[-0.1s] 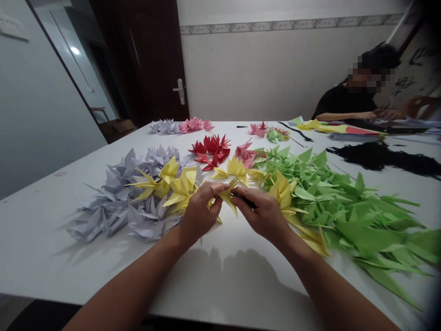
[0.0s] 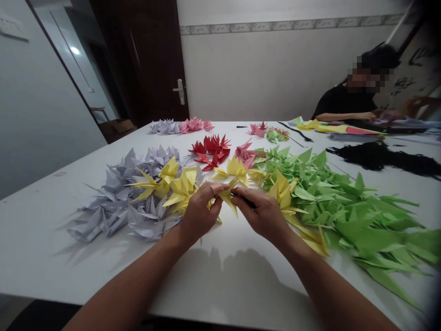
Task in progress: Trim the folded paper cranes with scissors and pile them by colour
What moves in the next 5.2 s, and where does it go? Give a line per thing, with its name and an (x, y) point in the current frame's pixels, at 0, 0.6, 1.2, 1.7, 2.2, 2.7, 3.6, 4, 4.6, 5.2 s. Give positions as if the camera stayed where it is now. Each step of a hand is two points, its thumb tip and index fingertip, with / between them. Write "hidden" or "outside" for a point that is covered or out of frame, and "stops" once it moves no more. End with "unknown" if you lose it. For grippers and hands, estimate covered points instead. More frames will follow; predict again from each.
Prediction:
small black scissors: (245, 200) (251, 187) (252, 202) (256, 205) (265, 208) (253, 207) (244, 199) stops
yellow paper crane: (227, 196) (219, 200) (232, 206) stops
yellow paper crane: (222, 174) (222, 174) (222, 174) (232, 175) (247, 176) (234, 188) (228, 190) (229, 190) stops
left hand: (218, 198)/(229, 188) (216, 202)/(230, 198) (216, 171)/(223, 172) unknown
right hand: (234, 199)/(228, 194) (242, 186)/(243, 184) (242, 189)/(242, 194) (244, 187)/(245, 190) (251, 181)/(253, 182) (238, 190)/(238, 191) (236, 197)/(233, 191) (237, 196)/(234, 193) stops

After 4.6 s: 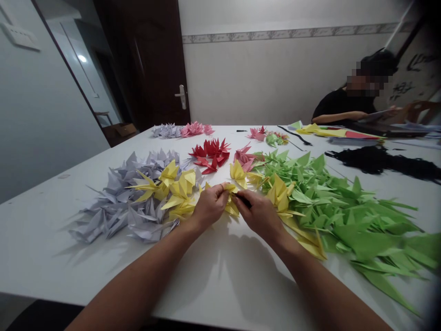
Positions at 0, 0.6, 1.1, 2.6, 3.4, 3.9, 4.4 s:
small black scissors: (243, 200) (244, 200) (252, 193) hidden hidden (247, 202) hidden
yellow paper crane: (229, 195) (230, 194) (233, 189) (222, 178) (182, 189) stops
yellow paper crane: (254, 178) (254, 178) (254, 178) (254, 177) (236, 175) (232, 182) (225, 175)
left hand: (231, 191)/(235, 196) (230, 190)/(234, 194) (243, 199)/(238, 187) (228, 184)/(225, 181) (216, 188)/(223, 181) (230, 183)/(227, 173) (217, 173)/(216, 172)
right hand: (235, 198)/(233, 199) (236, 197)/(234, 196) (239, 190)/(240, 189) (249, 182)/(244, 185) (239, 172)/(240, 175) (233, 181)/(236, 183) (243, 172)/(234, 167)

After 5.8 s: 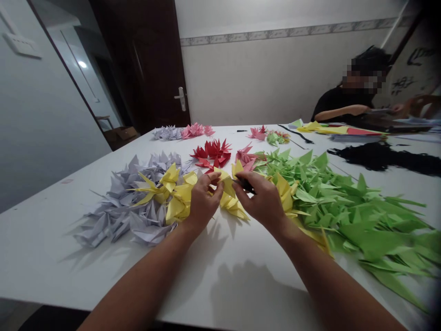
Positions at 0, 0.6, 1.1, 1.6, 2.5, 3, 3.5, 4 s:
small black scissors: (245, 185) (255, 179) hidden hidden hidden (248, 200) (256, 218) (259, 199)
yellow paper crane: (225, 182) (216, 179) (192, 181) stops
yellow paper crane: (237, 169) (237, 169) (237, 169) (231, 173) (226, 178) (226, 178) (239, 185) (220, 167)
left hand: (223, 183)/(221, 174) (218, 188)/(225, 180) (221, 192)/(231, 189) (223, 198)/(233, 193) (220, 188)/(223, 179) (227, 188)/(222, 175) (232, 194)/(238, 180) (223, 181)/(221, 172)
right hand: (235, 183)/(234, 177) (246, 177)/(247, 172) (242, 182)/(242, 181) (229, 168)/(232, 171) (247, 191)/(243, 184) (236, 200)/(234, 192) (238, 189)/(241, 197) (252, 180)/(250, 186)

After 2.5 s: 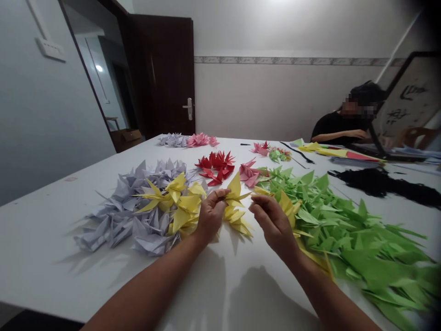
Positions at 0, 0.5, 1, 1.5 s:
small black scissors: hidden (255, 216) (262, 235) (267, 216)
yellow paper crane: (234, 191) (234, 192) (248, 201) (228, 181)
left hand: (227, 201)/(230, 192) (233, 202)/(229, 188) (239, 209)/(246, 196) (231, 195)/(228, 185)
right hand: (254, 206)/(249, 199) (243, 215)/(240, 206) (246, 204)/(247, 212) (261, 197)/(257, 202)

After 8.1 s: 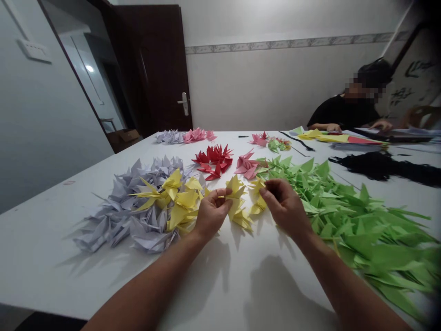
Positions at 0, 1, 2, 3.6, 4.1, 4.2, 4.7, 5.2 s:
small black scissors: (274, 192) (254, 222) (251, 216) hidden hidden hidden (269, 187) (269, 195)
left hand: (237, 200)/(231, 192) (234, 200)/(235, 204) (230, 189)/(223, 192) (230, 204)/(223, 181) (235, 211)/(234, 191) (236, 211)/(236, 192) (233, 208)/(237, 194) (234, 208)/(240, 196)
right hand: (260, 188)/(263, 185) (241, 199)/(239, 208) (240, 201)/(237, 208) unknown

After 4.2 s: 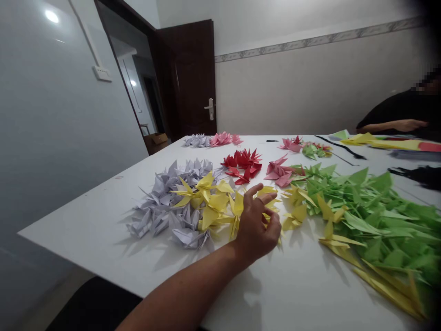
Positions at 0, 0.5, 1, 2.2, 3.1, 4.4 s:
small black scissors: hidden (313, 196) (312, 205) (285, 217) (304, 234) (321, 204)
yellow paper crane: (295, 213) (296, 210) (294, 203) (270, 195) (271, 195) (248, 185)
left hand: (275, 217)/(276, 197) (272, 213)/(277, 200) (272, 214)/(279, 202) (270, 202)/(250, 180) (268, 197)/(260, 189) (250, 186)/(241, 181)

